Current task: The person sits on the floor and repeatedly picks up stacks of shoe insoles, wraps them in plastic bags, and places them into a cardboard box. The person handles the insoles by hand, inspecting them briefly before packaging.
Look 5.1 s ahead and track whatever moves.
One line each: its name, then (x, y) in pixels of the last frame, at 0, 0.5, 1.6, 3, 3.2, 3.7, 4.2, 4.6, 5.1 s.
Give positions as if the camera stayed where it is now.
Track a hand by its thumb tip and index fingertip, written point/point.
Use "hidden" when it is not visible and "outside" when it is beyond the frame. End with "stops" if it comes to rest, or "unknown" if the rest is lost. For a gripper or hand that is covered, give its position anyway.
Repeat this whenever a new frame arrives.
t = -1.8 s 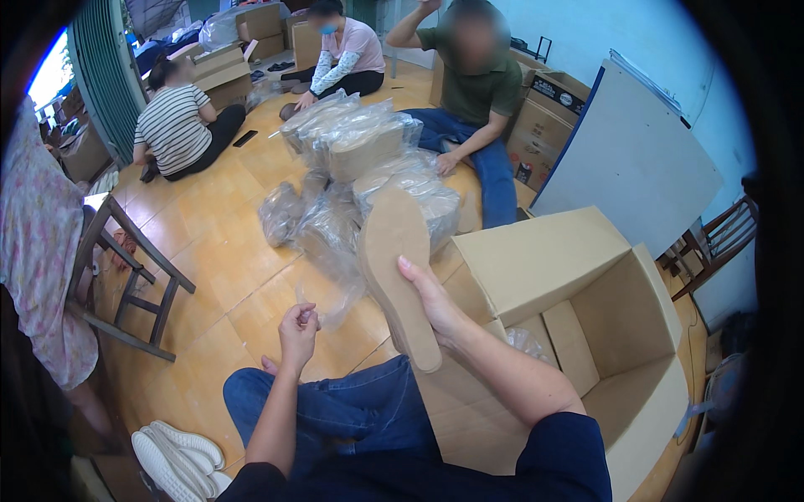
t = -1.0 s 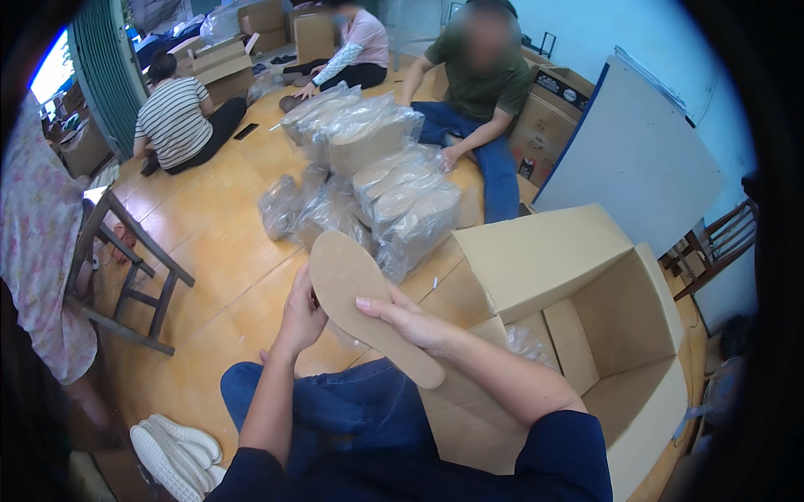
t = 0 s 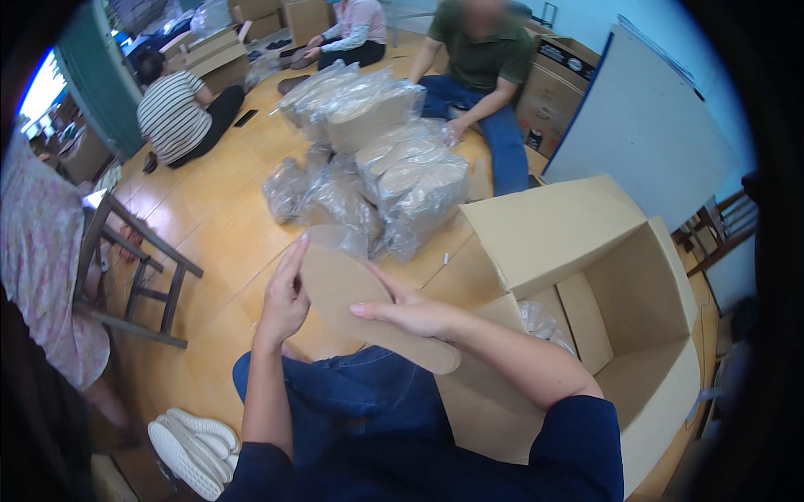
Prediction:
stack of tan insoles: (373, 307) (379, 298) (372, 301) (374, 334) (386, 310) (367, 315) (345, 298) (360, 282) (360, 277)
clear plastic bag: (334, 248) (262, 235) (330, 262) (352, 283) (349, 275) (317, 265) (308, 252) (328, 247) (335, 247)
left hand: (310, 281)/(311, 241) (294, 280)/(294, 238) (298, 296)/(289, 242) (303, 321)/(302, 279) (366, 338)/(379, 321) (310, 297)/(328, 273) (310, 286)/(330, 263) (339, 266)/(318, 242) (307, 280)/(307, 266)
right hand: (355, 310)/(371, 268) (368, 286)/(362, 291) (363, 292)/(378, 265) (352, 324)/(367, 290) (364, 297)/(375, 278) (357, 317)/(362, 269) (350, 340)/(366, 279) (357, 320)/(360, 282) (362, 322)/(360, 289)

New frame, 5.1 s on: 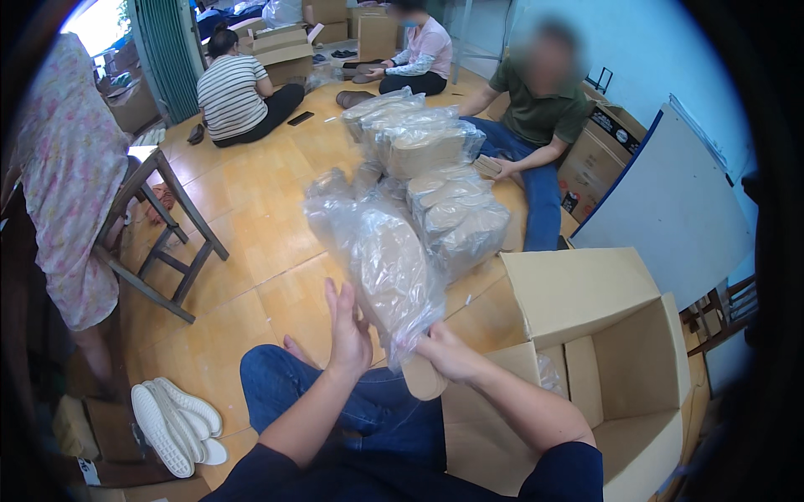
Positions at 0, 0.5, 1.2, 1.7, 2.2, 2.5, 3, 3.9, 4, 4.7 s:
stack of tan insoles: (400, 299) (368, 292) (370, 286) (369, 274) (372, 272) (387, 279) (381, 287) (331, 122) (337, 120) (687, 369)
clear plastic bag: (383, 266) (351, 262) (362, 278) (370, 270) (377, 268) (388, 273) (380, 284) (339, 114) (344, 112) (686, 368)
left hand: (351, 290)/(348, 277) (340, 286)/(368, 272) (314, 279)/(347, 261) (323, 294)/(364, 267) (369, 335)/(388, 280) (379, 313)/(405, 279) (353, 326)/(371, 305) (436, 291)/(422, 250) (448, 294)/(434, 249) (570, 365)/(570, 342)
right hand: (395, 340)/(395, 310) (376, 365)/(393, 304) (377, 365)/(393, 300) (386, 357)/(406, 290) (460, 286)/(411, 286) (484, 266)/(478, 239) (380, 334)/(418, 280) (413, 289)/(523, 217) (418, 277)/(538, 218) (633, 374)/(619, 362)

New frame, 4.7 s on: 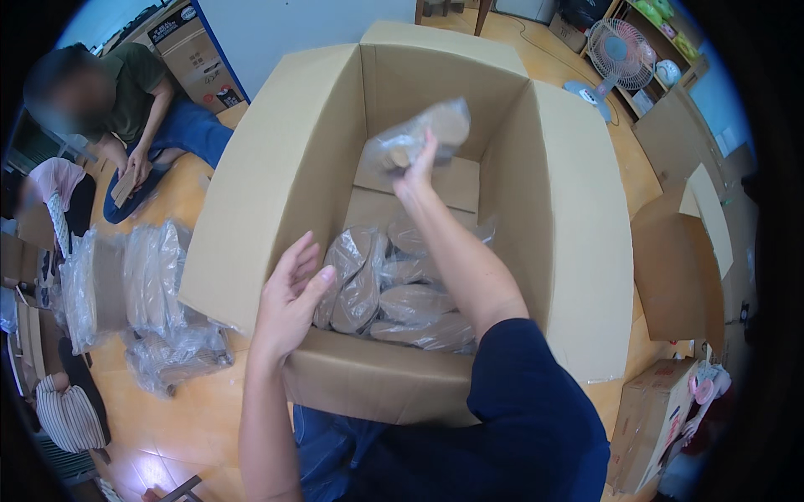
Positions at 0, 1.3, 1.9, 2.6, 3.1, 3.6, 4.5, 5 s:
stack of tan insoles: (417, 141) (416, 202) (403, 207) (379, 209) (366, 279) (366, 279) hidden hidden
clear plastic bag: (415, 141) (419, 201) (401, 207) (379, 209) (366, 279) (366, 279) hidden hidden
plastic-wrapped bundle of insoles: (176, 359) (176, 359) (176, 359) (176, 359) (176, 359) (176, 359) (169, 363) (182, 406)
left hand: (330, 271)/(310, 238) (324, 265)/(314, 242) (322, 261)/(305, 241) (321, 258)/(302, 241) (331, 246)/(311, 229) (242, 305)/(234, 285) (181, 332)/(178, 374) (193, 408)/(189, 390)
right hand: (431, 128)/(408, 134) (387, 224)/(402, 223) (428, 193)/(437, 206) (396, 193)/(408, 191) (396, 215)/(401, 211) (263, 166)/(259, 168) (260, 416)/(238, 403) (217, 412)/(199, 393)

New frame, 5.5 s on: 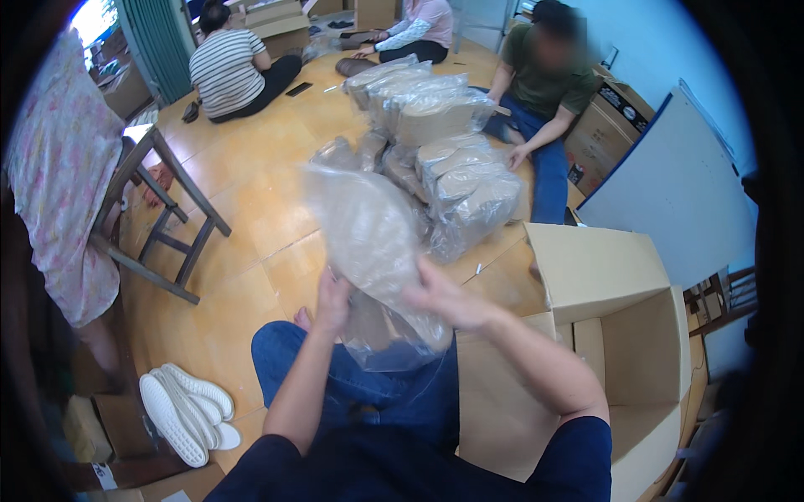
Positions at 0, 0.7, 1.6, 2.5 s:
plastic-wrapped bundle of insoles: (374, 257) (364, 236) (357, 242) (408, 253)
left hand: (348, 271)/(351, 248) (307, 242)/(351, 212) (293, 256)/(323, 216) (349, 254)/(381, 227)
right hand: (410, 278)/(401, 248) (447, 255)/(447, 221) (412, 308)/(411, 258) (397, 324)/(424, 243)

